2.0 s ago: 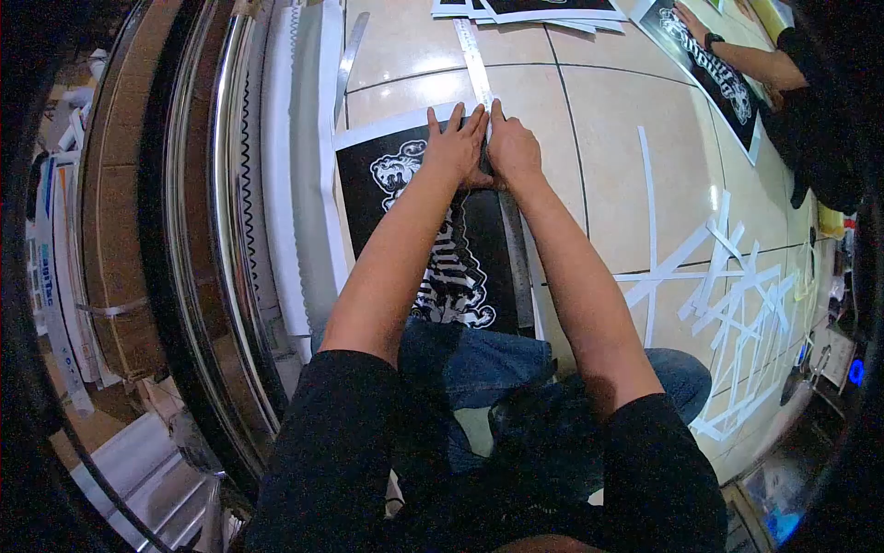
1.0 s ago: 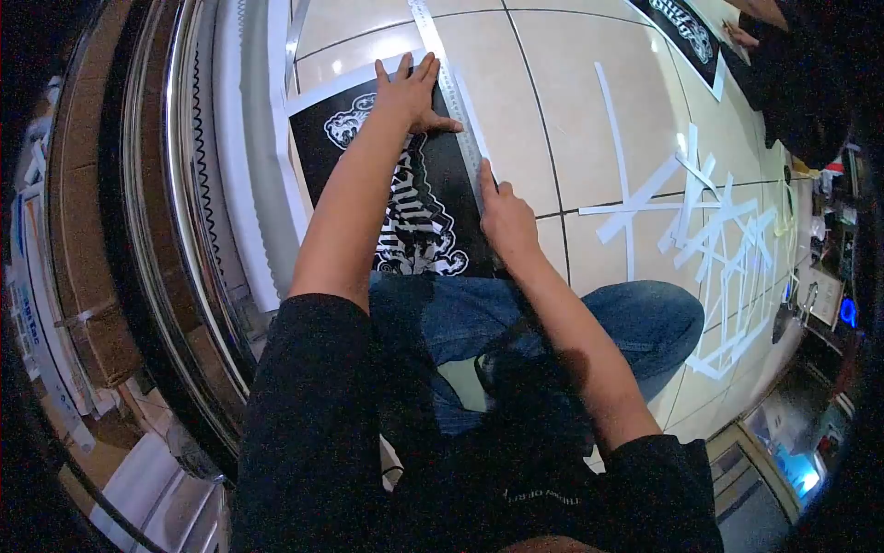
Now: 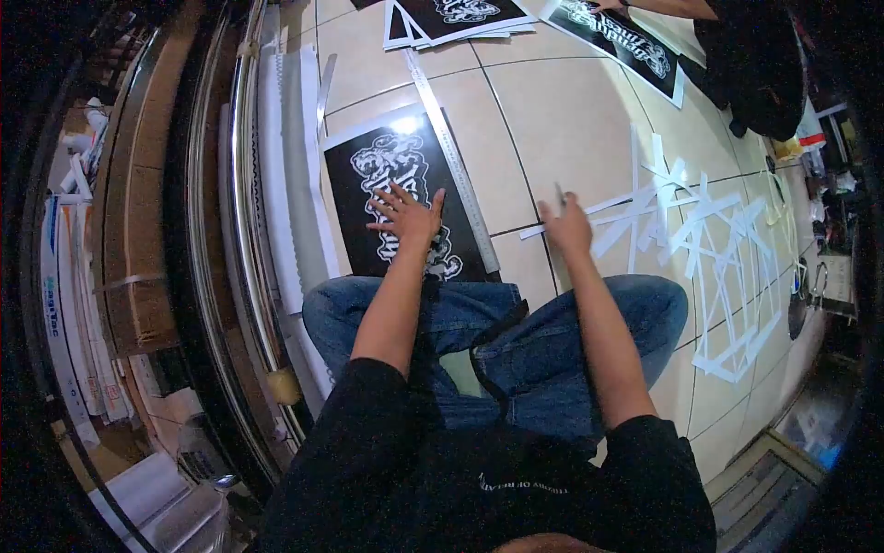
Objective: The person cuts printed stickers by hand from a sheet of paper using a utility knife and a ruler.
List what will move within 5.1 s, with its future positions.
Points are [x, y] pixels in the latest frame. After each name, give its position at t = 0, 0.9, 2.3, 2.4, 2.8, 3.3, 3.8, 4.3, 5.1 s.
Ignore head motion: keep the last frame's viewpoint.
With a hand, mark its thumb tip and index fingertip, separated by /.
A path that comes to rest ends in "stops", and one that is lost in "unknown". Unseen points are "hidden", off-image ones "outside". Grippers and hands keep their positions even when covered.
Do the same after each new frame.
black printed sticker sheet: [403, 196] [385, 182] [392, 193] [392, 189] [394, 189] [369, 197] [363, 202] stops
long steel ruler: [452, 159] [457, 156] [465, 160] [462, 156] [460, 150] [449, 154] [446, 161] [445, 169] [452, 189]
black utility knife: [561, 198] [501, 221] [509, 218] [509, 213] [515, 208] [489, 219] [487, 211] stops
white paper strip: [370, 124] [489, 155] [493, 162] [492, 158] [493, 154] [468, 161] [464, 175] stops
left hand: [440, 193]/[387, 187] [458, 176]/[443, 141] [360, 217]/[308, 219] [369, 222]/[308, 218] [337, 219]/[290, 223] [317, 206]/[283, 195] [440, 168]/[431, 138] stops
right hand: [542, 205]/[570, 195] [489, 240]/[514, 221] [498, 237]/[518, 225] [498, 236]/[519, 221] [501, 233]/[523, 222] [482, 238]/[504, 228] [476, 229]/[500, 220] stops

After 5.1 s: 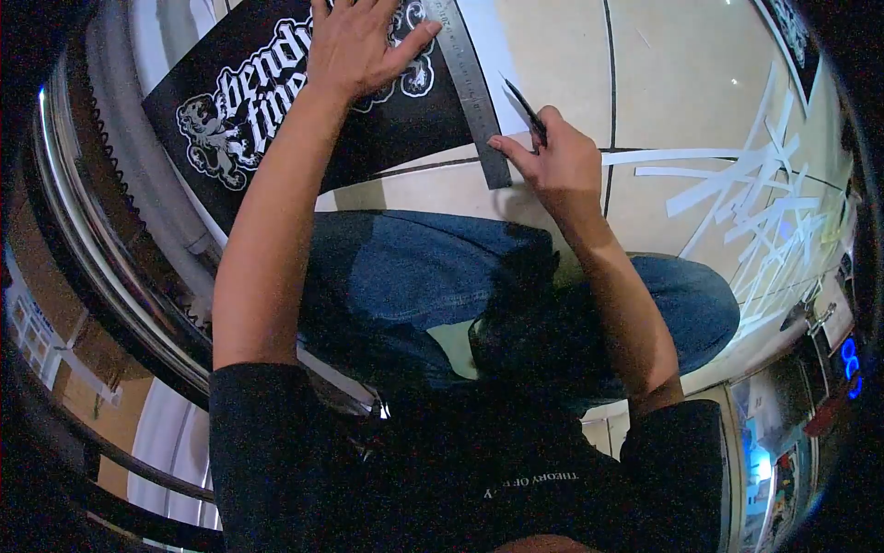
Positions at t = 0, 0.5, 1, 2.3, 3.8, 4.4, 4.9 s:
long steel ruler: [460, 55] [463, 63] [462, 63] [467, 68] [455, 34] outside outside

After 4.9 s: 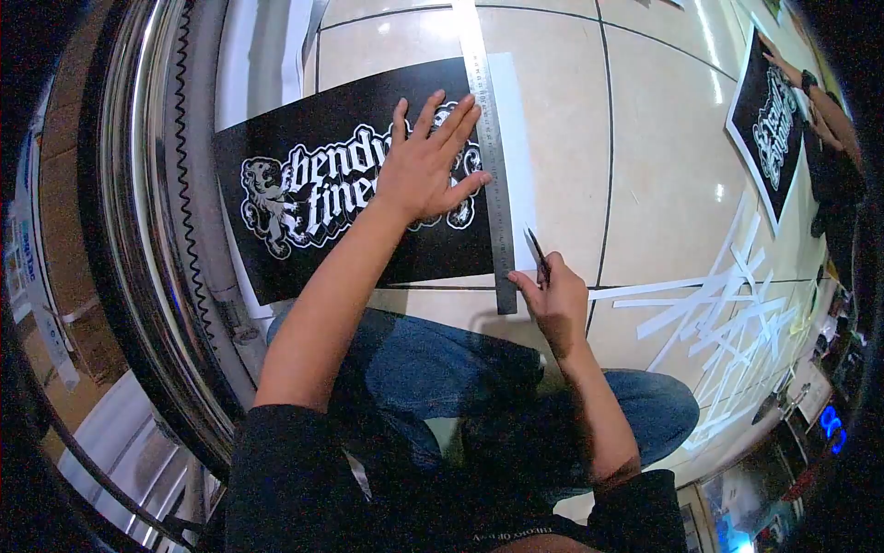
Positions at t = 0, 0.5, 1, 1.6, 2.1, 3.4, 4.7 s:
long steel ruler: [490, 138] [486, 131] [482, 125] [486, 125] [483, 137] [500, 145] [477, 126]
black utility knife: [539, 257] [537, 255] [550, 239] [493, 73] [489, 78] [512, 266] [714, 314]
white paper strip: [518, 155] [518, 155] [518, 155] [518, 155] [518, 155] [518, 155] [725, 271]
right hand: [511, 274]/[545, 280] [512, 276]/[543, 274] [540, 252]/[561, 228] [487, 99]/[497, 55] [473, 100]/[497, 64] [508, 293]/[518, 246] [694, 297]/[722, 310]

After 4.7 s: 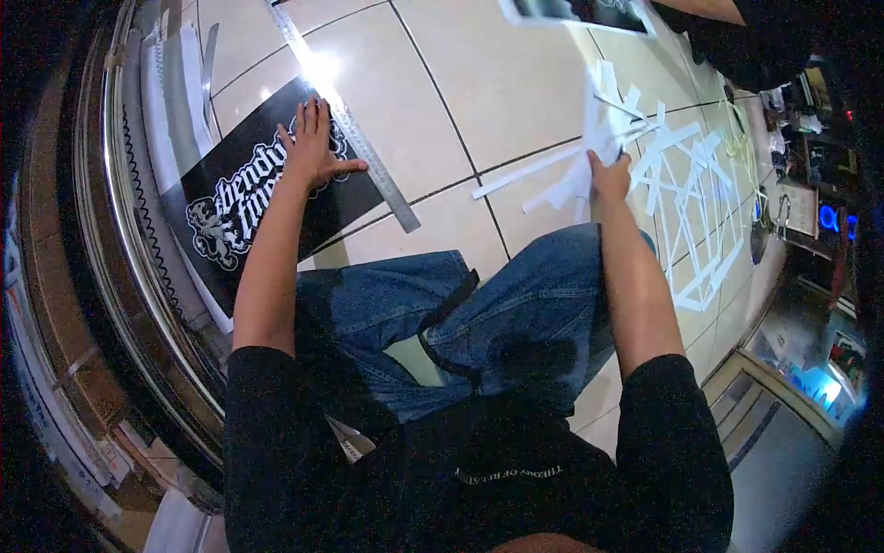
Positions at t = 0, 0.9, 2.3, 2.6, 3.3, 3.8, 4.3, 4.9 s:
black printed sticker sheet: [269, 187] [278, 178] [564, 60] stops
black printed sticker sheet: hidden hidden outside outside [316, 2] [342, 103] [294, 161] [301, 163]
long steel ruler: [345, 122] [391, 81] [373, 109] [373, 109] [386, 101] [478, 144] [481, 130] [409, 65]
black utility knife: [617, 158] [512, 155] [643, 135] [657, 130] [503, 128] [508, 156] [517, 156] [540, 139]
left hand: [363, 172]/[322, 103] [197, 230]/[171, 236] outside outside [328, 84]/[342, 59] [356, 231]/[374, 201] [357, 293]/[353, 256] [378, 255]/[363, 171]
right hand: [587, 153]/[625, 152] [488, 167]/[511, 159] [633, 127]/[634, 129] [644, 119]/[661, 125] [484, 158]/[510, 133] [508, 179]/[518, 167] [508, 188]/[512, 170] [536, 152]/[535, 132]

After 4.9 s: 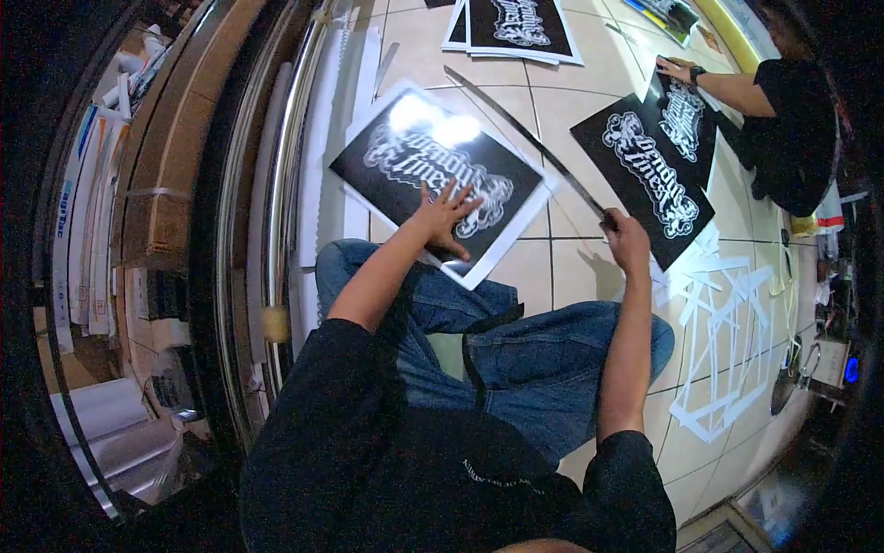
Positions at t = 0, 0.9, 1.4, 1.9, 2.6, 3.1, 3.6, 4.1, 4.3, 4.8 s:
black printed sticker sheet: [439, 173] [399, 177] [393, 182] stops
long steel ruler: [536, 142] [479, 170] [482, 191] [484, 199] [487, 211] [488, 212] [488, 213] [488, 212] [489, 208] [480, 181]
black utility knife: [609, 218] [524, 224] [513, 214] stops
left hand: [464, 262]/[480, 199] [482, 188]/[471, 149] [477, 173]/[465, 136] stops
right hand: [604, 227]/[607, 212] [523, 230]/[528, 231] [502, 220]/[518, 226] [501, 215]/[516, 230] stops

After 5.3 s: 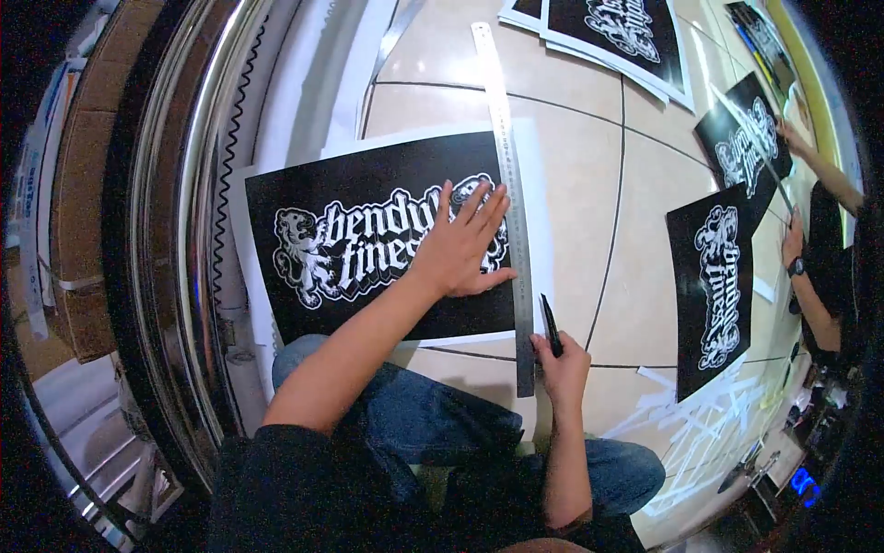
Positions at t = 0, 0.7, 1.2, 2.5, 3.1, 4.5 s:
long steel ruler: [512, 200] [515, 200] [517, 223] [518, 236] [514, 239] [514, 248]
black utility knife: [551, 328] [553, 328] [550, 326] [560, 214] [518, 139] [530, 229]
right hand: [535, 335]/[546, 348] [537, 336]/[548, 346] [538, 338]/[548, 346] [561, 235]/[562, 221] [510, 165]/[532, 139] [526, 257]/[542, 235]

